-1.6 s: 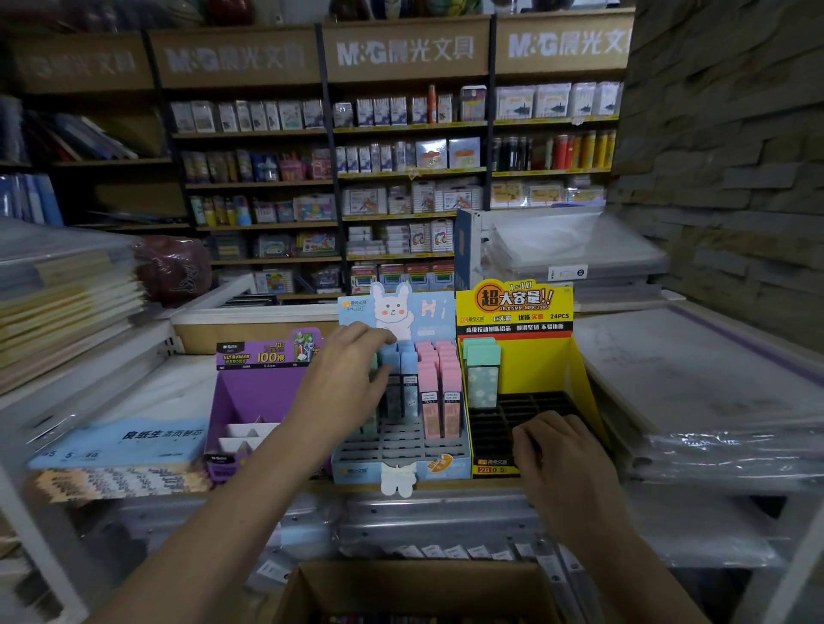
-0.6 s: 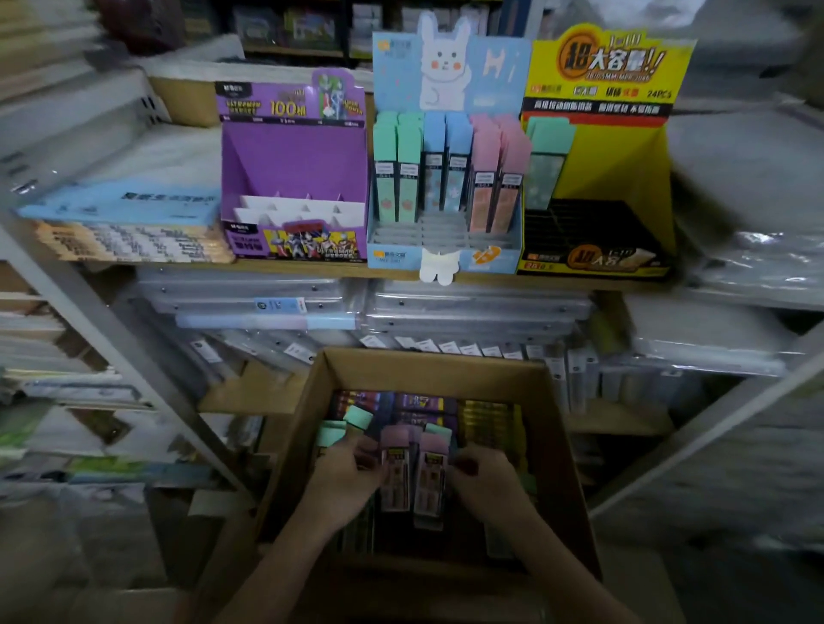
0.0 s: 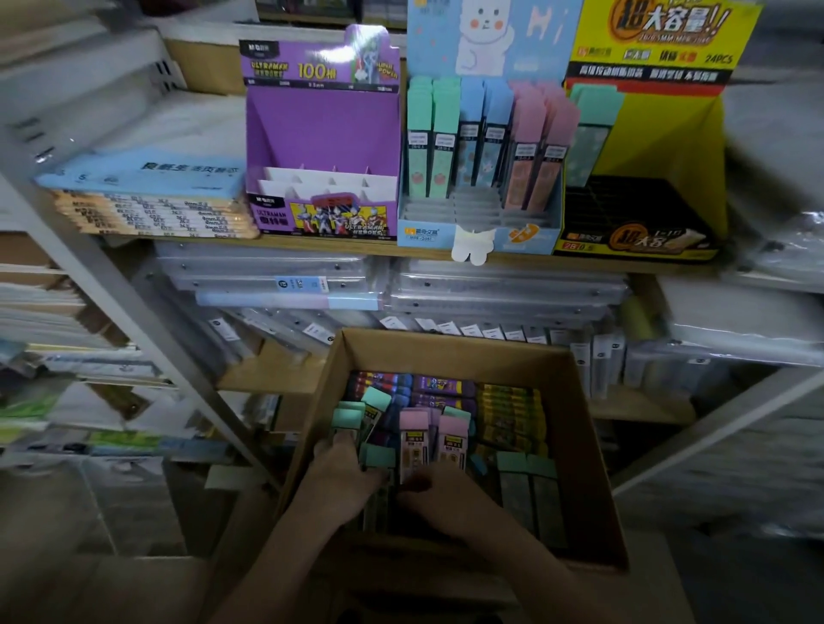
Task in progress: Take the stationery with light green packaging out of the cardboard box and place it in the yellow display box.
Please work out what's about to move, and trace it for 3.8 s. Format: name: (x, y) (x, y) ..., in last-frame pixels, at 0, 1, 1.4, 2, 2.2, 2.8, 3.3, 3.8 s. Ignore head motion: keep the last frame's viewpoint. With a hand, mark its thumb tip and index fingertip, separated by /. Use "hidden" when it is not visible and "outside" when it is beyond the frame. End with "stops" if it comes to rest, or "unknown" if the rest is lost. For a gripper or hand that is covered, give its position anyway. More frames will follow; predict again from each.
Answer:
light green pencil lead case: hidden hidden (404, 492) (407, 480) (417, 473) (453, 428) (503, 383) (571, 282)
light green pencil lead case: hidden hidden hidden (376, 481) (379, 475) (419, 419) (453, 369) (489, 278)
light green pencil lead case: (376, 482) (365, 466) (366, 480) (372, 478) (376, 471) (410, 416) (441, 373) (474, 287)
left hand: (387, 463)/(361, 428) (359, 467)/(356, 459) (374, 466)/(364, 448) (390, 487)/(384, 454) (389, 468)/(371, 445) (439, 404)/(444, 410) (463, 357)/(469, 358) (515, 268)/(520, 270)
right hand: (400, 490)/(397, 497) (369, 498)/(385, 456) (383, 491)/(398, 451) (384, 500)/(393, 454) (395, 490)/(392, 452) (430, 426)/(423, 396) (501, 349)/(487, 334) (603, 248)/(594, 240)

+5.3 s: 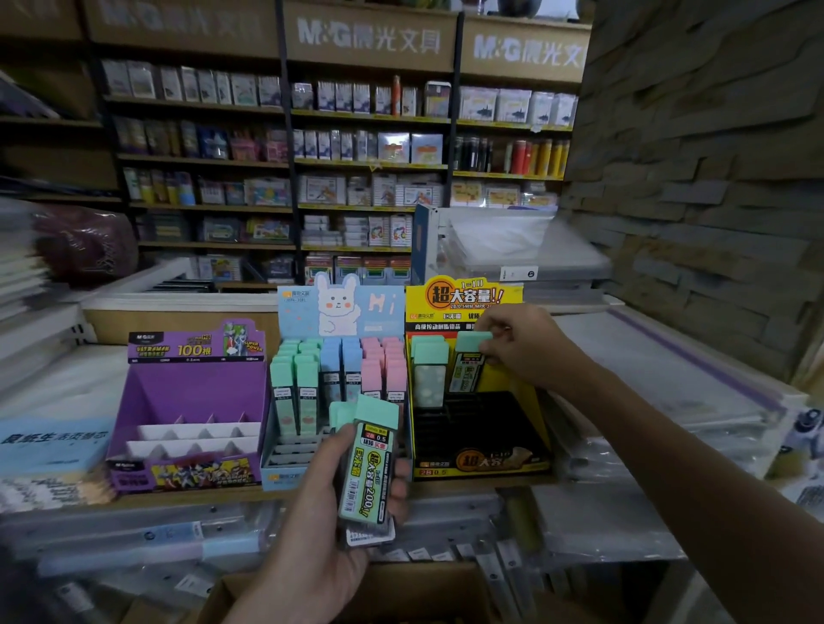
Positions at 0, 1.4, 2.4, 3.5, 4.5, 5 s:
light green pencil lead case: (369, 461) (419, 452) (492, 360) (466, 372) stops
light green pencil lead case: hidden hidden (351, 488) (368, 469) (413, 411) (438, 364)
light green pencil lead case: (358, 470) (417, 462) (350, 485) (352, 460) (362, 450) (351, 451)
left hand: (362, 424)/(408, 439) (417, 416)/(457, 424) (345, 439)/(396, 462) (359, 430)/(409, 442) (370, 425)/(405, 430) (355, 431)/(380, 437)
right hand: (486, 344)/(485, 342) (476, 345)/(468, 342) (508, 336)/(505, 326) (477, 349)/(470, 340) (430, 370)/(435, 362) (457, 340)/(459, 332)

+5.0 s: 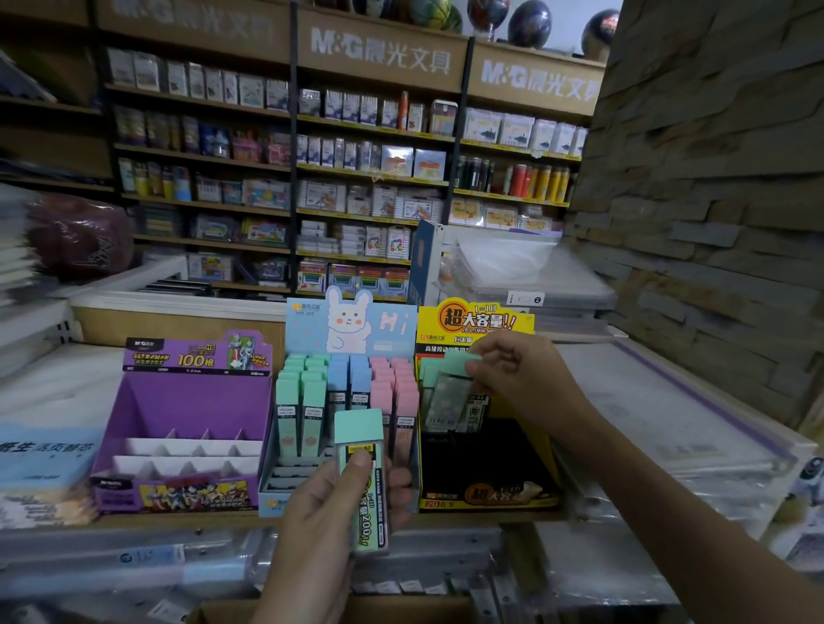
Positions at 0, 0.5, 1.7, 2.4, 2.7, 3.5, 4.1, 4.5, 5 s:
light green pencil lead case: (452, 391) (442, 403) hidden (442, 408) stops
light green pencil lead case: (362, 481) (361, 476) (468, 382) (475, 391) (478, 398) stops
left hand: (367, 460)/(391, 467) (367, 457)/(391, 464) (484, 363)/(493, 338) (493, 379)/(489, 362) (492, 376)/(492, 361) (488, 383)/(485, 364) (450, 557)/(459, 553) outside outside
right hand: (472, 366)/(473, 358) (462, 380)/(464, 370) (639, 423)/(646, 430) (642, 426)/(643, 431) (641, 430)/(649, 434) (646, 429)/(652, 435) (586, 524)/(592, 539) outside outside

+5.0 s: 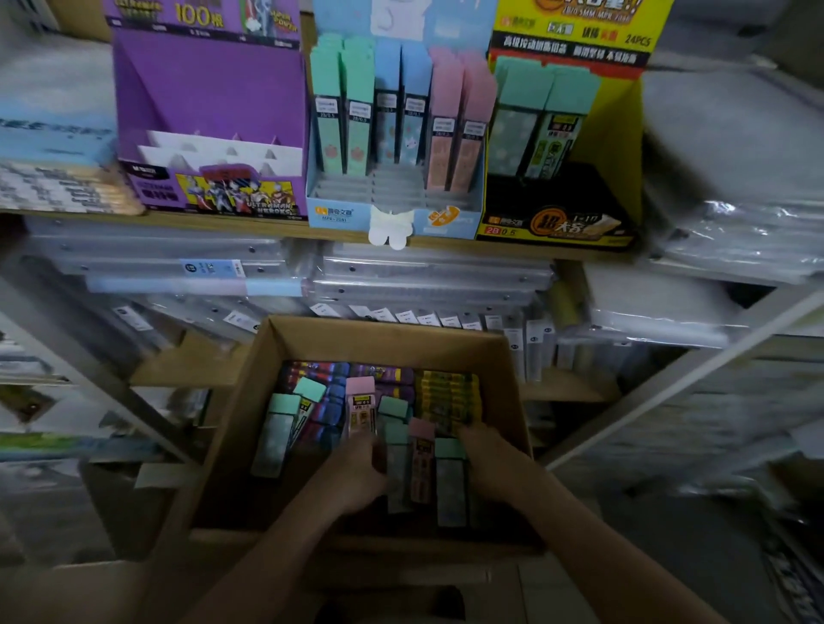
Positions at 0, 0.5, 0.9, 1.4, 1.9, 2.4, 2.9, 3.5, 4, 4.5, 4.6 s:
light green pencil lead case: hidden hidden hidden hidden hidden hidden (434, 462) (408, 427) (427, 395) (456, 374) (464, 365)
light green pencil lead case: (398, 466) (398, 462) (397, 452) (405, 463) (405, 461) (408, 456) (387, 428) (391, 424) (402, 391) (410, 367) (410, 360)
left hand: (401, 481)/(395, 451) (402, 494)/(392, 465) (391, 481)/(396, 446) (395, 472)/(398, 467) (415, 478)/(412, 456) (422, 478)/(425, 460) (390, 448)/(394, 415) (405, 426)/(409, 405) (419, 382)/(431, 379) (448, 378)/(453, 359) (453, 375)/(448, 347)
right hand: (456, 451)/(446, 435) (431, 489)/(442, 432) (432, 505)/(435, 428) (436, 501)/(442, 432) (434, 482)/(428, 444) (440, 480)/(437, 429) (442, 453)/(429, 428) (421, 404)/(409, 404) (429, 384)/(412, 367) (455, 355)/(428, 331) (462, 343)/(434, 318)

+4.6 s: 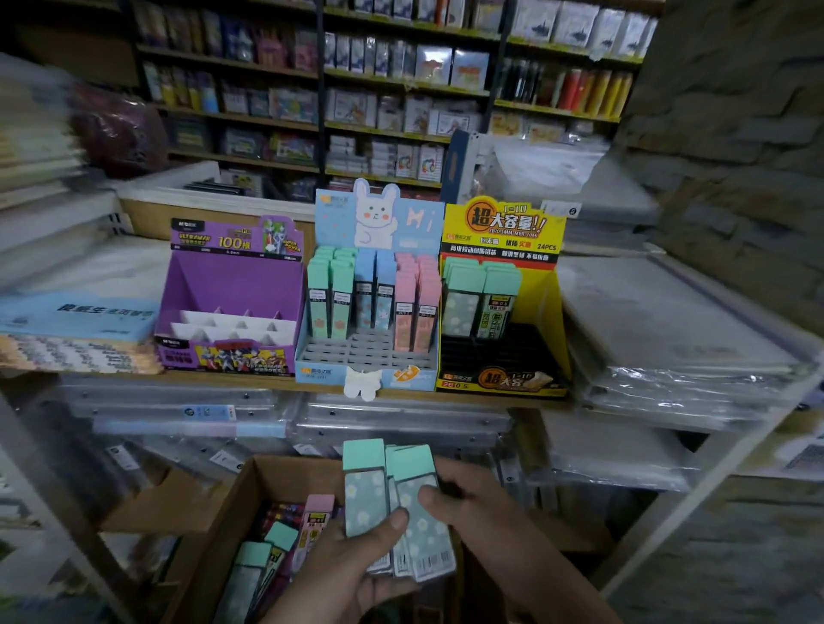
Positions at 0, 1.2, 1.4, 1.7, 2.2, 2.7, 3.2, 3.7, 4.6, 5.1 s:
light green pencil lead case: (422, 513) (470, 303) (467, 305) (464, 310) (466, 301) (466, 301) hidden hidden hidden hidden
light green pencil lead case: (402, 508) (384, 425) (386, 420) (390, 412) (418, 394) (490, 328) (482, 307) (467, 314) (471, 302) hidden
light green pencil lead case: (367, 504) (333, 423) (335, 419) (340, 411) (367, 393) (382, 391) (383, 395) (391, 394) (420, 382) (486, 304)
light green pencil lead case: (372, 508) (340, 428) (342, 424) (348, 416) (374, 399) (401, 400) (390, 398) (375, 390) (380, 391) (365, 398)
left hand: (410, 525)/(410, 494) (389, 445)/(382, 431) (391, 436)/(383, 425) (398, 431)/(391, 417) (424, 412)/(411, 392) (403, 380)/(424, 403) (400, 383)/(415, 400) (407, 386)/(416, 384) (416, 388)/(419, 387) (375, 379)/(391, 396)
right hand: (421, 489)/(396, 465) (484, 297)/(482, 287) (481, 297)/(482, 289) (475, 301)/(482, 305) (463, 312)/(463, 324) (506, 309)/(508, 315) (499, 296)/(496, 294) (479, 309)/(488, 304) (441, 353)/(447, 363) (510, 292)/(514, 293)

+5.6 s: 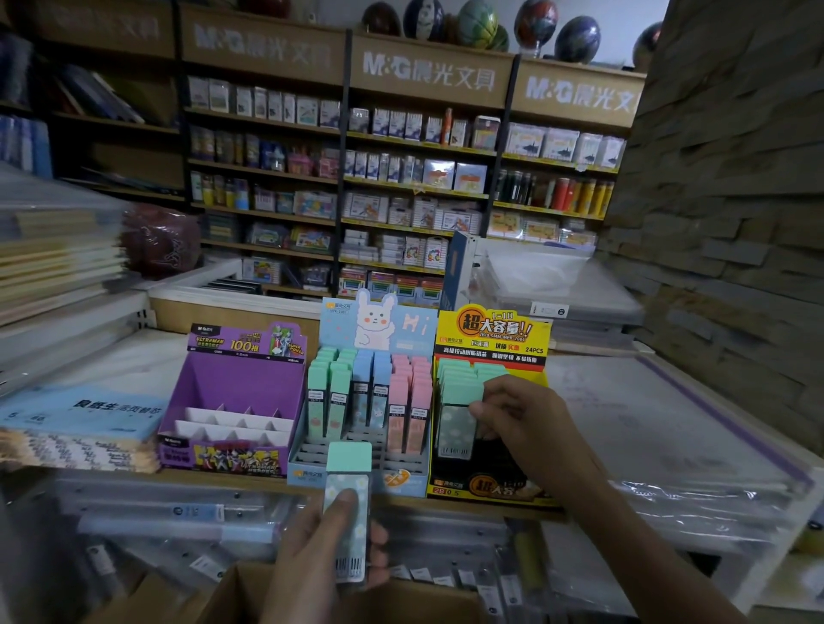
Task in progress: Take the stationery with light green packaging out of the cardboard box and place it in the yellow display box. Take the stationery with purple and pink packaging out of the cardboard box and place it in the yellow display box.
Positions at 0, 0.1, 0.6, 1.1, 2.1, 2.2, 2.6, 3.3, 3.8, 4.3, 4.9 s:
light green pencil lead case: (346, 511) (346, 511) (350, 508) (422, 437) (461, 427) (460, 426) (465, 422) (459, 430) stops
left hand: (355, 493)/(365, 502) (351, 493)/(367, 499) (356, 494)/(366, 490) (433, 436)/(426, 449) (452, 426)/(444, 433) (453, 426)/(447, 403) (454, 423)/(456, 423) (451, 437)/(449, 447) (417, 457)/(427, 461) outside outside
right hand: (476, 405)/(480, 407) (475, 402)/(481, 405) (468, 415)/(475, 421) (547, 396)/(543, 400) (649, 427)/(648, 440) (649, 427)/(647, 438) (649, 432)/(648, 441) (647, 431)/(646, 440) (656, 410)/(659, 413) (451, 599)/(449, 609) outside

